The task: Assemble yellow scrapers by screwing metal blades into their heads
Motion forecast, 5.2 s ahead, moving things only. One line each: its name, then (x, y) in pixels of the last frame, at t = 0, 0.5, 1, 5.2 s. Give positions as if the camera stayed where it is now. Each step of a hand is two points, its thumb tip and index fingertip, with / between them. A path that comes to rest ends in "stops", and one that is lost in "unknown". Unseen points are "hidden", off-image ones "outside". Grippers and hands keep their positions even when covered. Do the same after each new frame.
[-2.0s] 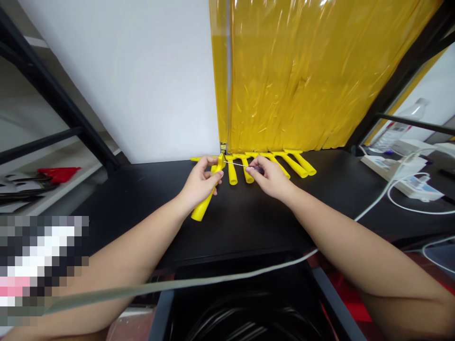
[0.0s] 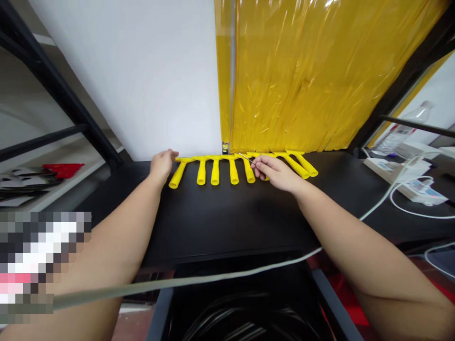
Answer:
yellow scraper: (178, 171) (183, 160) stops
small screwdriver: (252, 162) (259, 158) (261, 163) (247, 201)
left hand: (172, 151)/(179, 154) (200, 144)/(233, 163) (202, 146)/(234, 166) (201, 172)/(198, 165)
right hand: (254, 165)/(253, 170) (259, 158)/(259, 164) (262, 150)/(249, 168) (299, 160)/(300, 159)

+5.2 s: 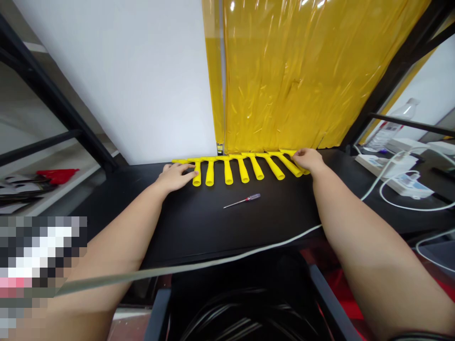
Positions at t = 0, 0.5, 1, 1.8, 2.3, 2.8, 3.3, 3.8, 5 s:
small screwdriver: (243, 201) (243, 201) (243, 201) (243, 201) (243, 201) (243, 201) (243, 201) (243, 201) (241, 174)
yellow scraper: (299, 161) (296, 162) (293, 160) (295, 157) (295, 156) (296, 158) (261, 151) (223, 180) (235, 202)
right hand: (293, 159)/(294, 158) (286, 162)/(287, 160) (282, 164)/(282, 161) (292, 164)/(296, 157) (296, 164)/(298, 156) (296, 166)/(297, 158) (268, 158)/(269, 151) (234, 198)/(234, 186) (241, 170)/(243, 156)

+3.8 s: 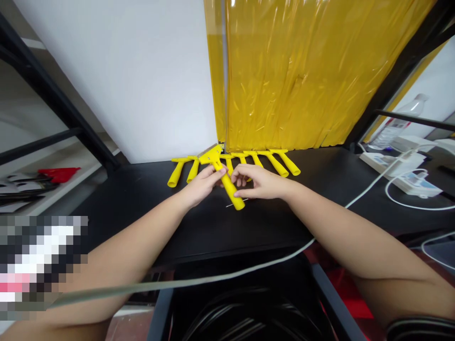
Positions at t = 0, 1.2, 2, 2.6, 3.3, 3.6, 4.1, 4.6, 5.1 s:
small screwdriver: (230, 206) (243, 172) (241, 175) (241, 174) (245, 177) stops
yellow scraper: (225, 178) (237, 201) stops
left hand: (225, 169)/(227, 170) (235, 207)/(233, 202) (235, 208)/(231, 203) (235, 209)/(230, 204) (238, 210)/(233, 203) stops
right hand: (236, 196)/(236, 185) (243, 168)/(245, 153) (234, 170)/(244, 166) (241, 161)/(244, 162) (245, 155)/(248, 161) (244, 153)/(243, 164) (244, 154)/(244, 164) stops

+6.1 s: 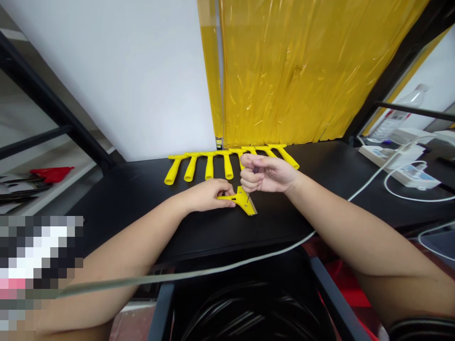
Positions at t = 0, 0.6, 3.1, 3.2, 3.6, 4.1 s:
small screwdriver: (250, 182) (250, 190) (249, 187) (246, 186) (246, 187) (272, 240)
right hand: (248, 161)/(255, 168) (249, 190)/(252, 180) (242, 164)/(243, 186) (242, 168)/(238, 179) (246, 175)/(239, 180) (234, 180)/(242, 190)

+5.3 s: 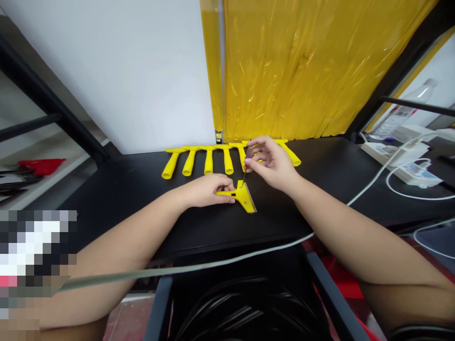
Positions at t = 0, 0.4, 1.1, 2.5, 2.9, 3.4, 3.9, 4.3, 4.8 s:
small screwdriver: (248, 166) (244, 169) (244, 167) (247, 167) (247, 164) (249, 156) (253, 157) (248, 162) (251, 165)
right hand: (245, 162)/(248, 148) (241, 167)/(245, 155) (238, 163)/(246, 157) (248, 144)/(250, 157) (251, 146)/(251, 160) (254, 141)/(247, 160) (258, 149)/(258, 164) (253, 159)/(254, 169) (255, 157)/(244, 172)

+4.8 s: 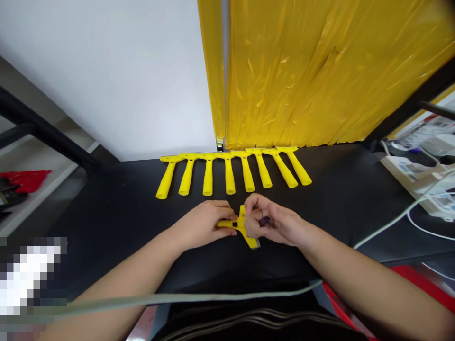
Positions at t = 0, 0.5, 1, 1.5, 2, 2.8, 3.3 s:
small screwdriver: (260, 222) (256, 219) (257, 234) (258, 244) (263, 243) (261, 241) (261, 231)
right hand: (265, 205)/(251, 219) (263, 208)/(256, 211) (262, 210)/(260, 216) (261, 223)/(259, 224) (257, 214)/(253, 231) (258, 216)/(255, 235) (265, 199)/(249, 226)

